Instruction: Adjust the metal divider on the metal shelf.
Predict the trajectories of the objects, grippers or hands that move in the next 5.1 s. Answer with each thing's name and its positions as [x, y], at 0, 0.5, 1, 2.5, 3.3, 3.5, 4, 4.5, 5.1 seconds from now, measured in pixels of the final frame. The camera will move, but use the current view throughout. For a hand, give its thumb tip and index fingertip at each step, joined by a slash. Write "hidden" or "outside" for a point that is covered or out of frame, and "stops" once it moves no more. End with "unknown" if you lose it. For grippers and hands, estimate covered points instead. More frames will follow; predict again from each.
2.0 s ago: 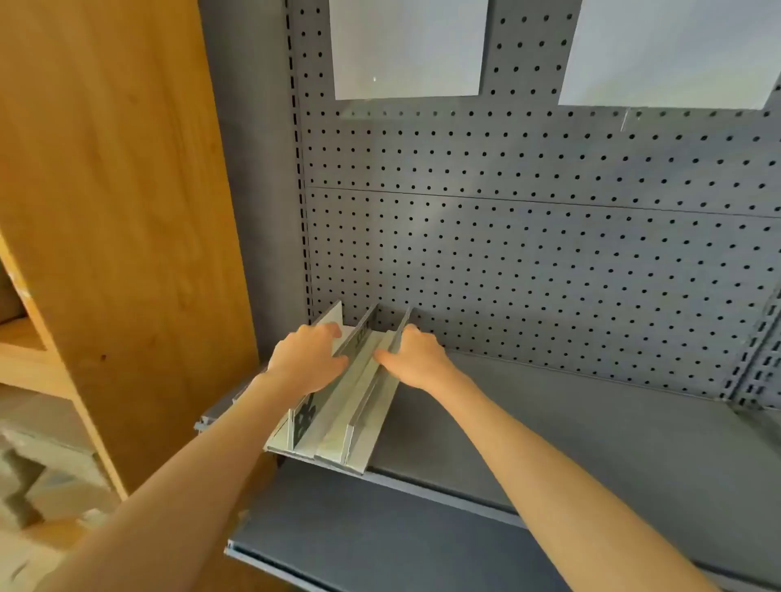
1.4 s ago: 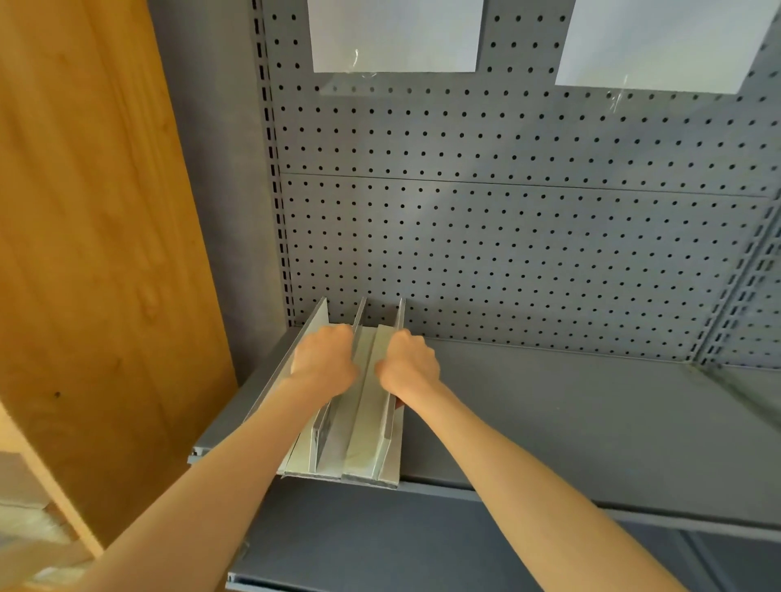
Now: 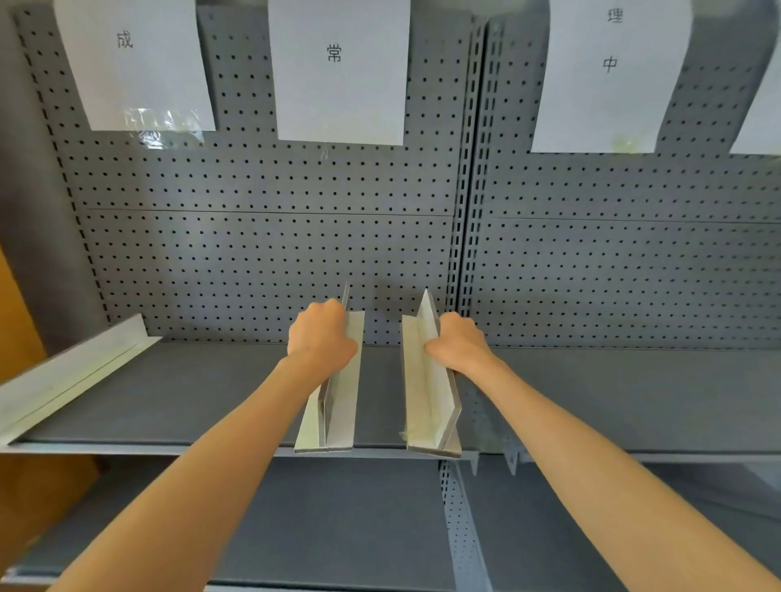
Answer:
white metal T-shaped divider: [333, 386] [391, 393] [484, 402] [480, 409] [475, 382] stops
white metal T-shaped divider: [431, 382] [489, 399] [547, 392] [610, 406] [691, 413] [676, 408] [677, 410] [668, 353] [668, 353]
left hand: [332, 339]/[338, 319] [386, 350]/[392, 344] [477, 360]/[484, 344] [495, 347]/[484, 337] [645, 348]/[630, 339] [642, 351]/[634, 348] [643, 340]/[646, 337] [592, 331]/[573, 324] [272, 407]/[254, 388]
right hand: [442, 346]/[441, 344] [512, 364]/[509, 359] [587, 357]/[585, 355] [654, 370]/[663, 364] [760, 378]/[762, 368] [744, 375]/[746, 363] [730, 352]/[732, 338] [662, 320]/[654, 310] [380, 365]/[385, 347]

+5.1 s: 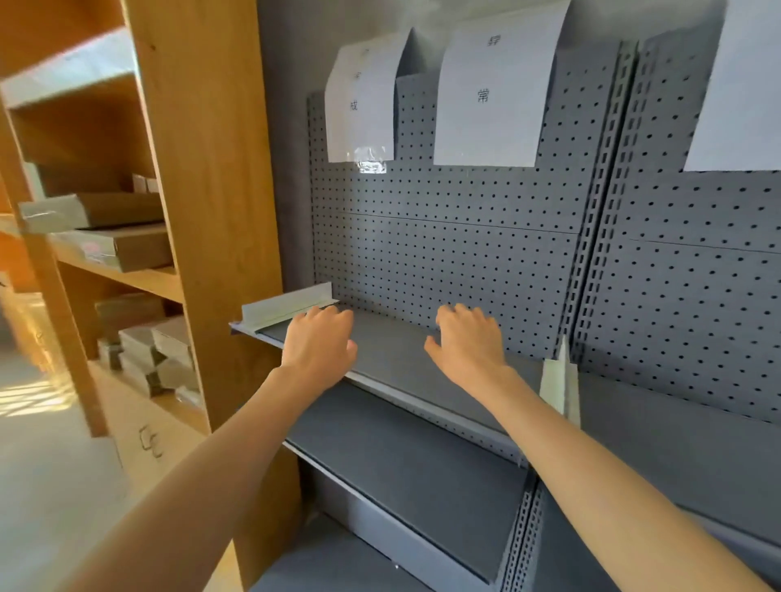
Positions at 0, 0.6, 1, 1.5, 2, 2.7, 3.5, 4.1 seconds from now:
white metal T-shaped divider: [288, 306] [288, 306] [288, 306] [275, 315] [283, 321] [330, 330] [354, 343] [353, 345]
left hand: [351, 329]/[346, 317] [286, 284]/[286, 277] [282, 273]/[282, 268] [288, 290]/[291, 282] [293, 299]/[300, 290] [337, 301]/[346, 293] [363, 317]/[370, 310] [368, 318]/[372, 308]
right hand: [427, 327]/[440, 318] [342, 283]/[351, 279] [326, 276]/[335, 272] [324, 284]/[334, 281] [334, 292]/[345, 290] [385, 305]/[398, 302] [408, 314]/[419, 310] [405, 317]/[416, 313]

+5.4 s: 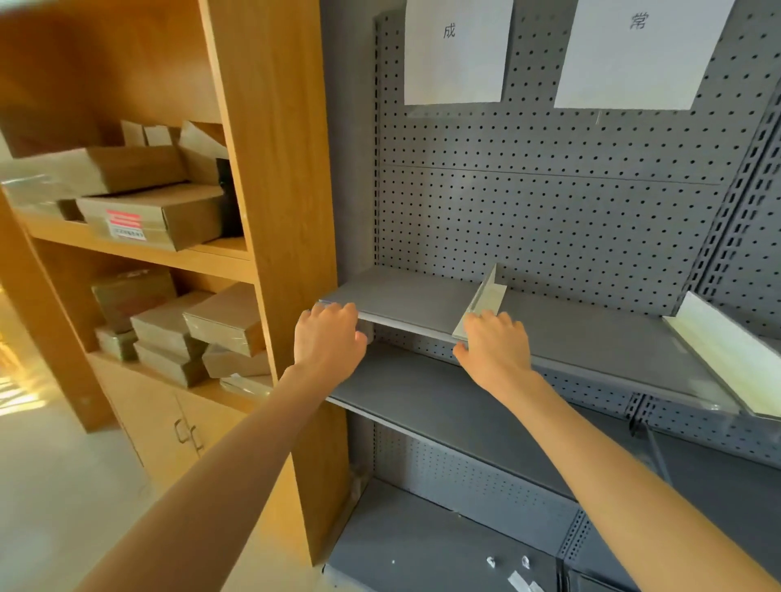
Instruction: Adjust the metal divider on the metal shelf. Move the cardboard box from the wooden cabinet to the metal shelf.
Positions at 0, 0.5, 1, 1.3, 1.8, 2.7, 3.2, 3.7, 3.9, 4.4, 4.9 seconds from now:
flat cardboard box labeled 已完成: [107, 168] [107, 168] [107, 168] [107, 168] [107, 168] [129, 182] [138, 183] [116, 183] [93, 186] outside outside
left hand: [357, 318]/[352, 310] [107, 336]/[104, 326] outside outside outside [47, 210]/[24, 157] [53, 211]/[31, 161] [21, 215]/outside outside outside outside
right hand: [460, 332]/[470, 328] [204, 322]/[224, 310] [36, 316]/[61, 304] [21, 281]/[41, 273] [38, 213]/[52, 207] [66, 205]/[34, 146] [87, 209]/[61, 156] [55, 211]/[17, 156] [24, 218]/outside outside outside

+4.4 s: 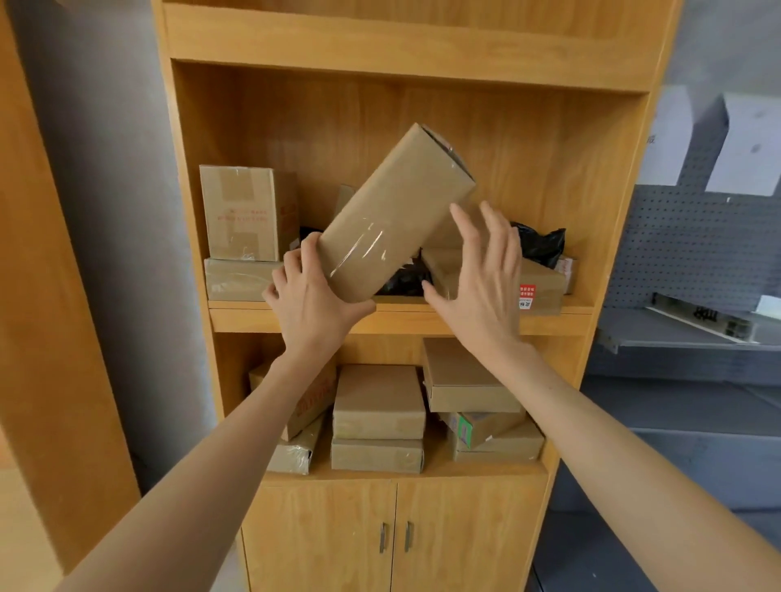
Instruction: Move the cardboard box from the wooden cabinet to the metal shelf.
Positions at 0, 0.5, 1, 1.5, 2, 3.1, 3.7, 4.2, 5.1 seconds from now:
flat cardboard box labeled 已完成: [390, 214] [379, 231] [426, 242] [457, 272] [571, 312] [776, 324] [705, 295] [663, 295] [638, 309]
left hand: [374, 297]/[318, 233] [362, 274]/[340, 291] [419, 305]/[365, 296] [392, 313]/[384, 300] [513, 339]/[498, 327] [757, 326]/[711, 313] [690, 290]/[670, 293] [658, 286]/[647, 288] [628, 296]/[593, 296]
right hand: [424, 278]/[464, 203] [418, 292]/[426, 312] [437, 297]/[443, 313] [544, 304]/[546, 299] [664, 350]/[663, 347] outside [759, 295]/[749, 295] [701, 290]/[691, 290] [669, 298]/[666, 296]

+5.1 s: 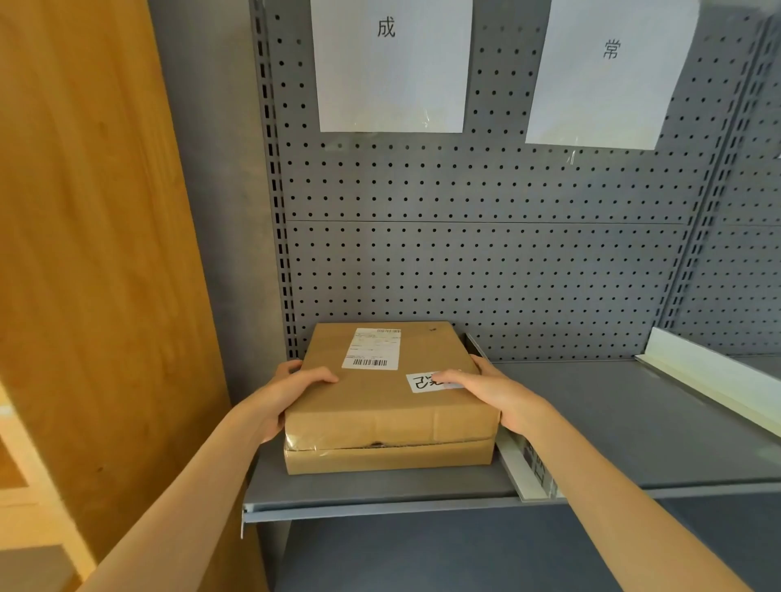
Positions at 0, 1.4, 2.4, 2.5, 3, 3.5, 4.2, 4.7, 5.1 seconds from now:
flat cardboard box labeled 已完成: [388, 391] [361, 402] stops
left hand: [340, 377]/[307, 366] outside unknown
right hand: [430, 377]/[459, 357] outside/[209, 441] outside outside outside outside unknown

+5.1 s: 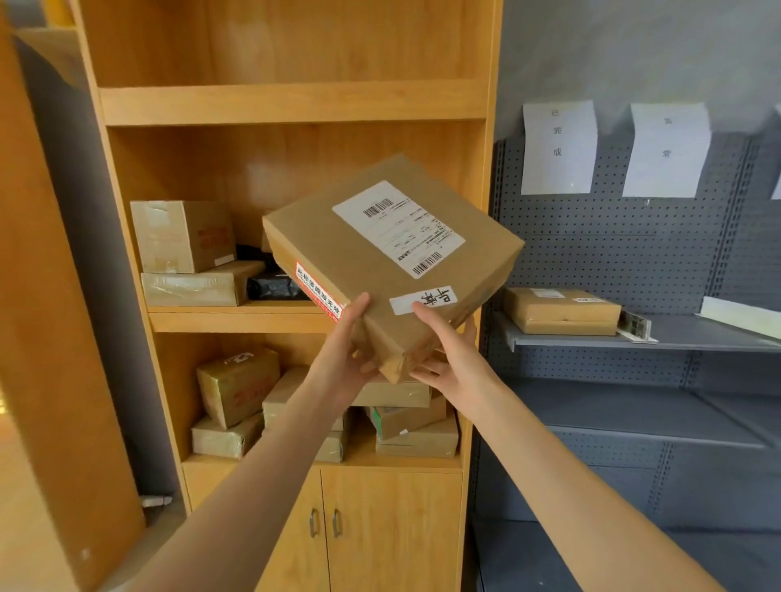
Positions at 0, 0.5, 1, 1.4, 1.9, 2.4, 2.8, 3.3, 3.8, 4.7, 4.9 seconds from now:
cardboard box with red sticker, labeled 异常: [393, 259] [366, 299] [327, 280] [360, 282] [368, 303] [504, 322] [672, 329] [762, 326] [768, 287] [692, 298] [687, 304]
left hand: [372, 296]/[371, 308] [300, 328]/[308, 334] [347, 317]/[343, 331] [317, 317]/[302, 339] [310, 332]/[296, 322] [444, 340]/[428, 325] [609, 340]/[585, 330] [710, 332]/[678, 323] [730, 296]/[698, 292] [678, 297]/[652, 301] [671, 301]/[646, 306]
right hand: [411, 314]/[444, 297] [449, 309]/[445, 291] [367, 312]/[426, 314] [387, 313]/[437, 292] [420, 336]/[447, 304] [559, 361]/[587, 340] [749, 370]/[770, 355] outside outside [728, 296]/[722, 294] [718, 302]/[720, 297]

